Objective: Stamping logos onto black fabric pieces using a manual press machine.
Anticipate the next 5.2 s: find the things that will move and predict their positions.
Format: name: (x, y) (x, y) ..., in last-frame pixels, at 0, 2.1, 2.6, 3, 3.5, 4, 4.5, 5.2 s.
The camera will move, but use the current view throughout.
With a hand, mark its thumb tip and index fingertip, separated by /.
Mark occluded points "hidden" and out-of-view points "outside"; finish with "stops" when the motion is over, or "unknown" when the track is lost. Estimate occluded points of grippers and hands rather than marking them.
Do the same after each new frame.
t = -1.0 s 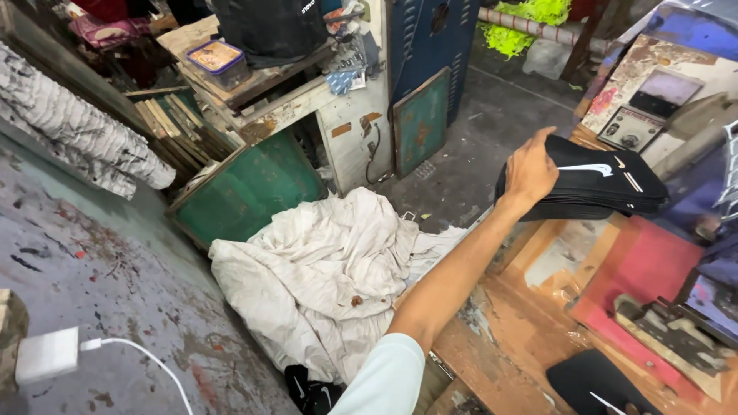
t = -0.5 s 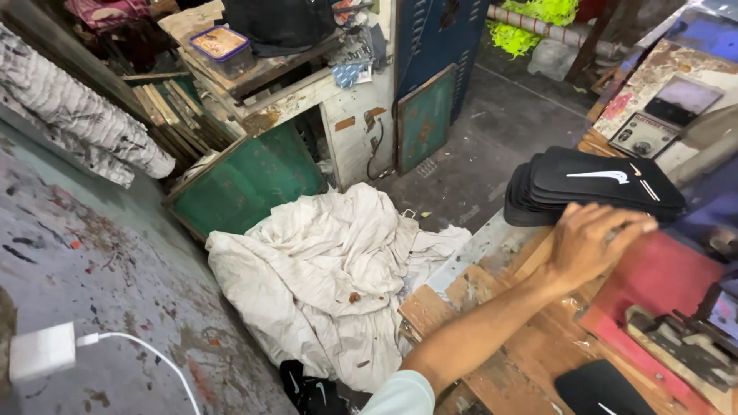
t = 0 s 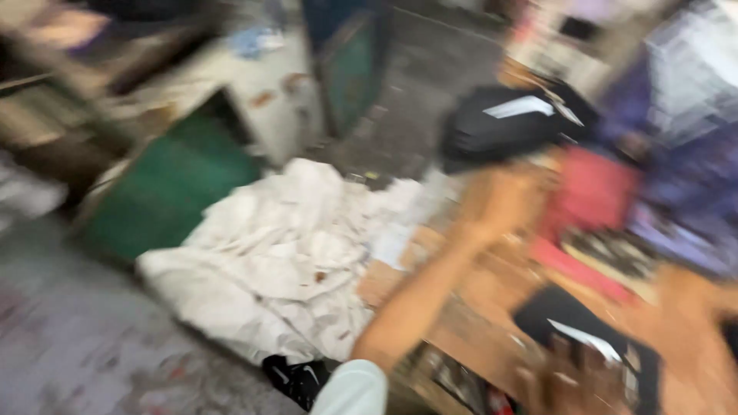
black fabric piece with logo: (586, 344) (585, 258) (585, 258) (585, 258) (585, 258) (597, 271) (583, 178) (549, 144)
black fabric piece with logo: hidden hidden hidden hidden (593, 347) (592, 344) (604, 272) (596, 271)
left hand: (540, 190)/(543, 182) (532, 143)/(525, 143) (529, 140)/(521, 142) (523, 149)/(525, 148) (536, 191)/(541, 184) (536, 237)/(549, 216) (534, 174)/(544, 165) (477, 136)/(479, 125)

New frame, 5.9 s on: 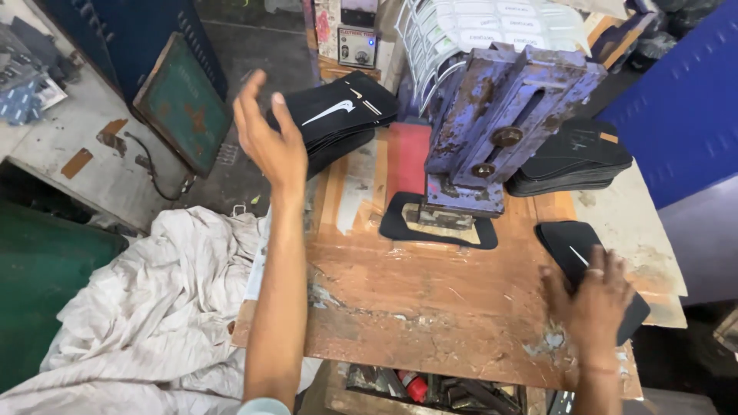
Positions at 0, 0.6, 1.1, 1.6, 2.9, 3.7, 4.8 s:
black fabric piece with logo: (438, 222) (438, 222) (438, 222) (439, 221) (366, 137) (336, 109) (336, 109)
black fabric piece with logo: (590, 277) (457, 289) (458, 291) (454, 291) (437, 220) stops
black fabric piece with logo: hidden (587, 277) (587, 277) (587, 277) (587, 277) (585, 273) (448, 289)
left hand: (274, 97)/(254, 71) (357, 157)/(353, 156) (374, 177)/(370, 156) (398, 210)/(396, 195) (311, 140)/(308, 130) (326, 120)/(326, 112) (392, 212)/(393, 191)
right hand: (548, 270)/(594, 252) (425, 314)/(436, 286) (427, 316)/(435, 289) (399, 339)/(420, 305) (412, 332)/(421, 291) (553, 269)/(604, 249) (422, 319)/(431, 295)

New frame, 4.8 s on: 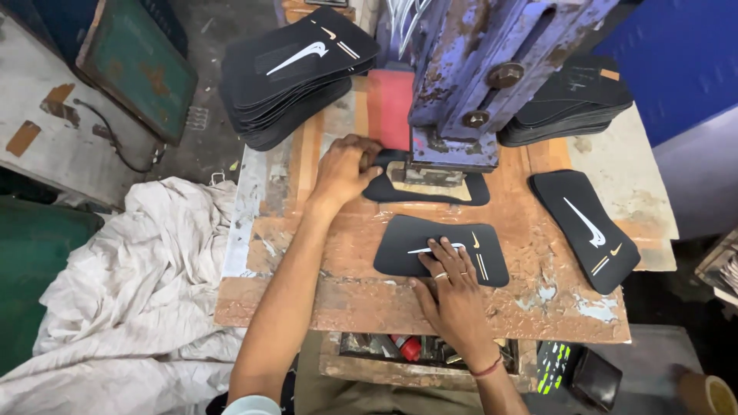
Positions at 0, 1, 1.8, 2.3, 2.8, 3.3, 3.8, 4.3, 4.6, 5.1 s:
black fabric piece with logo: (426, 179) (336, 90) (295, 51) stops
black fabric piece with logo: (441, 250) (429, 175) (425, 178) (425, 178) (425, 178) (425, 177) (428, 167) (356, 93) (342, 84) (315, 69)
black fabric piece with logo: (585, 228) (585, 228) (585, 228) (585, 225) (448, 255) (445, 250) (446, 249) (428, 177) stops
left hand: (378, 171)/(378, 148) (273, 96)/(272, 86) (218, 67)/(209, 55) (281, 73)/(285, 68) (327, 102)/(325, 103) (375, 157)/(372, 147) (384, 162)/(383, 148) (304, 100)/(304, 89) (280, 94)/(275, 80) (246, 91)/(235, 76)
right hand: (415, 281)/(423, 256) (376, 233)/(390, 194) (396, 296)/(405, 257) (544, 217)/(585, 195) (417, 286)/(425, 258) (415, 283)/(421, 257) (387, 318)/(405, 265) (370, 230)/(384, 189) (384, 275)/(394, 228) (394, 295)/(404, 255)

